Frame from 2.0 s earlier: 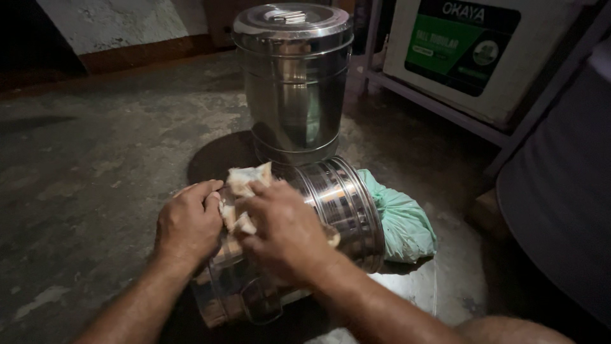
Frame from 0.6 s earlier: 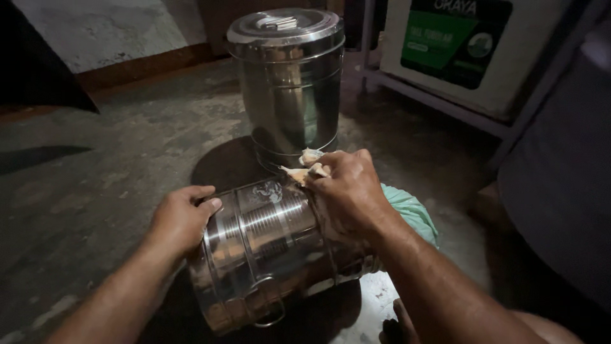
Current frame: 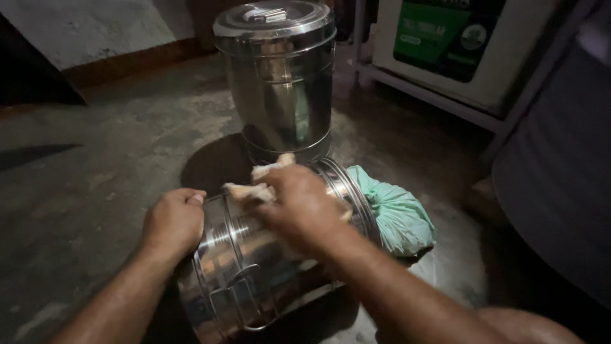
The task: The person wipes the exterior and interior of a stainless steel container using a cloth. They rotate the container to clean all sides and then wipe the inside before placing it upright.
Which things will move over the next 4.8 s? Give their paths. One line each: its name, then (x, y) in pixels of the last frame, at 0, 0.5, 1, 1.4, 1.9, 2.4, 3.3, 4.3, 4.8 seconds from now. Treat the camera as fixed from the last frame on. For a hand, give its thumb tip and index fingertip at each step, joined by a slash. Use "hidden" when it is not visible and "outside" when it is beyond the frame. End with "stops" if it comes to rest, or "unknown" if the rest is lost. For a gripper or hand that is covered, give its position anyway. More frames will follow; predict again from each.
open stainless steel container: (275, 248) (277, 251) (279, 248) (277, 249) (276, 251) (278, 250) (276, 250) (273, 263) (268, 265)
white and orange cloth: (263, 185) (271, 184) (231, 203) (277, 176) (273, 178) (237, 203) (287, 173) (291, 182) (244, 200)
left hand: (200, 197)/(202, 196) (199, 199)/(202, 193) (202, 199)/(201, 193) (217, 208)/(224, 197) (211, 203)/(221, 191) (219, 201)/(217, 201) (206, 208)/(210, 200) (198, 215)/(172, 209) (191, 215)/(165, 192)
right hand: (253, 213)/(261, 187) (266, 202)/(270, 185) (221, 234)/(230, 210) (274, 195)/(276, 174) (268, 211)/(277, 188) (236, 231)/(230, 206) (281, 203)/(288, 184) (289, 188)/(297, 179) (253, 219)/(248, 195)

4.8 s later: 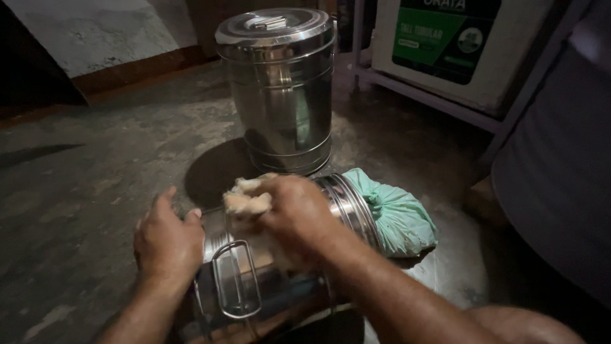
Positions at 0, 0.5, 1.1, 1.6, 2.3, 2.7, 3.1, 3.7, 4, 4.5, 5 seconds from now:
open stainless steel container: (272, 263) (278, 259) (273, 258) (276, 252) (281, 247) (285, 246) (282, 254) (282, 251) (278, 250) (278, 244) (278, 244)
white and orange cloth: (248, 199) (273, 189) (268, 186) (212, 221) (213, 225) (217, 226) (295, 179) (318, 169) (318, 170) (258, 199) (296, 177)
left hand: (196, 214)/(171, 193) (245, 218)/(250, 194) (205, 246)/(189, 204) (193, 234)/(171, 196) (194, 227)/(186, 191) (196, 223)/(190, 190) (210, 219)/(203, 182) (222, 207)/(207, 181) (220, 203)/(198, 187) (220, 198)/(205, 186) (232, 209)/(224, 190)
right hand: (256, 217)/(252, 194) (276, 194)/(272, 177) (268, 192)/(265, 175) (228, 268)/(216, 235) (217, 274)/(209, 218) (216, 271)/(209, 220) (295, 202)/(293, 172) (325, 192)/(320, 165) (317, 195)/(321, 162) (266, 230)/(265, 199) (299, 198)/(293, 174)

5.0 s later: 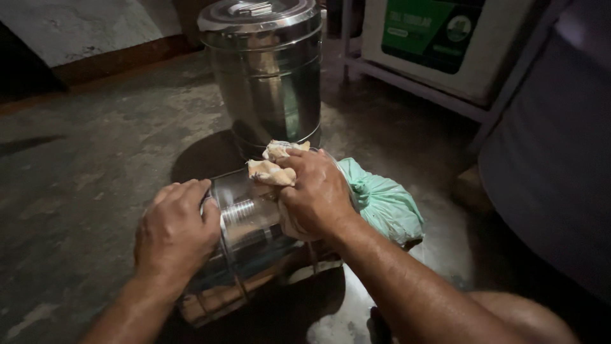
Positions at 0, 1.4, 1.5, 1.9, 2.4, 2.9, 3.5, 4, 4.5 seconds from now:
white and orange cloth: (277, 166) (226, 198) (227, 195) (265, 170) (277, 161) (292, 163) (214, 200) (246, 186) (271, 168)
left hand: (210, 200)/(202, 180) (209, 198)/(201, 183) (207, 198)/(200, 183) (204, 196)/(193, 175) (208, 198)/(183, 172) (209, 198)/(160, 188) (201, 187)/(173, 171) (203, 186)/(177, 172) (202, 187)/(178, 174)
right hand: (279, 188)/(274, 163) (222, 247)/(219, 200) (224, 242)/(225, 199) (258, 205)/(265, 176) (279, 194)/(283, 162) (301, 173)/(291, 154) (206, 241)/(209, 208) (241, 218)/(247, 186) (274, 194)/(273, 172)

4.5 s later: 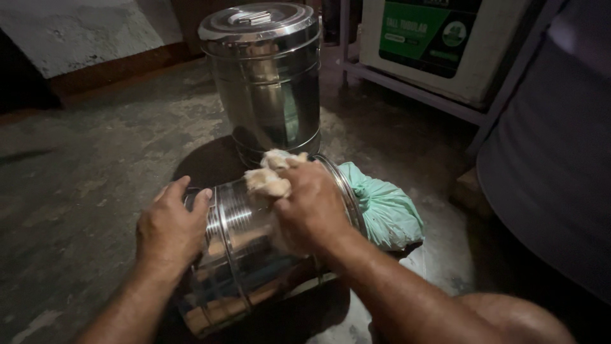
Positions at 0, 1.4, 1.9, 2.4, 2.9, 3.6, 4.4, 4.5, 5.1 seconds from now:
white and orange cloth: (273, 175) (289, 172) (293, 171) (291, 171) (212, 218) (235, 200) (220, 218) (213, 219) (247, 197)
left hand: (206, 195)/(182, 182) (213, 197)/(183, 179) (203, 212)/(159, 190) (189, 218)/(163, 211) (181, 205)/(163, 201) (185, 210)/(151, 202) (193, 204)/(188, 194) stops
right hand: (276, 200)/(275, 178) (291, 202)/(292, 175) (296, 186)/(297, 162) (295, 184)/(297, 161) (217, 260)/(208, 219) (236, 239)/(236, 199) (226, 264)/(222, 220) (216, 266)/(213, 227) (243, 238)/(249, 206)

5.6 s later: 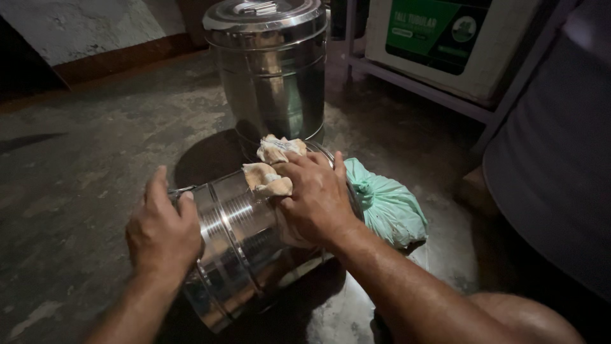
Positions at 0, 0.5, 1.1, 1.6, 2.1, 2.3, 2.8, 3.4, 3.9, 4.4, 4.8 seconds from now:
open stainless steel container: (267, 236) (267, 231) (263, 229) (262, 226) (260, 226) (258, 226) (236, 215) (184, 213) (215, 216) (205, 214) (200, 215)
white and orange cloth: (274, 169) (248, 183) (274, 167) (220, 200) (302, 164) (307, 169) (310, 186) (273, 252) (339, 200) (307, 183) (276, 167)
left hand: (185, 196)/(156, 174) (197, 212)/(187, 191) (194, 209)/(185, 190) (193, 207)/(182, 188) (195, 210)/(150, 189) (190, 211)/(153, 194) (175, 168)/(136, 115) (261, 207)/(254, 133) (273, 198)/(275, 166) (246, 219)/(234, 191) (244, 222)/(237, 207)
right hand: (273, 197)/(275, 169) (250, 221)/(249, 185) (268, 195)/(279, 166) (224, 241)/(221, 205) (311, 185)/(318, 145) (314, 182)/(324, 145) (317, 187)/(322, 164) (278, 233)/(271, 235) (352, 176)/(342, 172) (317, 165)/(301, 157) (268, 158)/(268, 152)

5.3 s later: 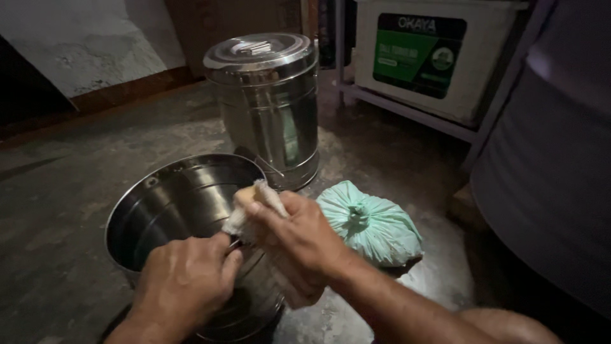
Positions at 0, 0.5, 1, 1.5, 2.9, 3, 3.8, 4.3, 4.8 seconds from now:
open stainless steel container: (199, 244) (196, 244) (197, 242) (199, 239) (180, 198) (174, 202) (168, 52) outside outside
white and orange cloth: (260, 220) (270, 203) (253, 228) (253, 235) (233, 180) (229, 184) (231, 31) outside outside
left hand: (240, 250)/(222, 253) (241, 252)/(222, 257) (245, 249)/(223, 261) (239, 253)/(221, 257) (219, 206)/(201, 202) (216, 209)/(195, 202) (193, 118)/(186, 100) outside outside
right hand: (256, 216)/(256, 219) (274, 203)/(268, 193) (251, 226)/(252, 220) (260, 247)/(246, 218) (238, 192)/(227, 166) (233, 193)/(224, 167) (250, 122)/(243, 91) outside outside

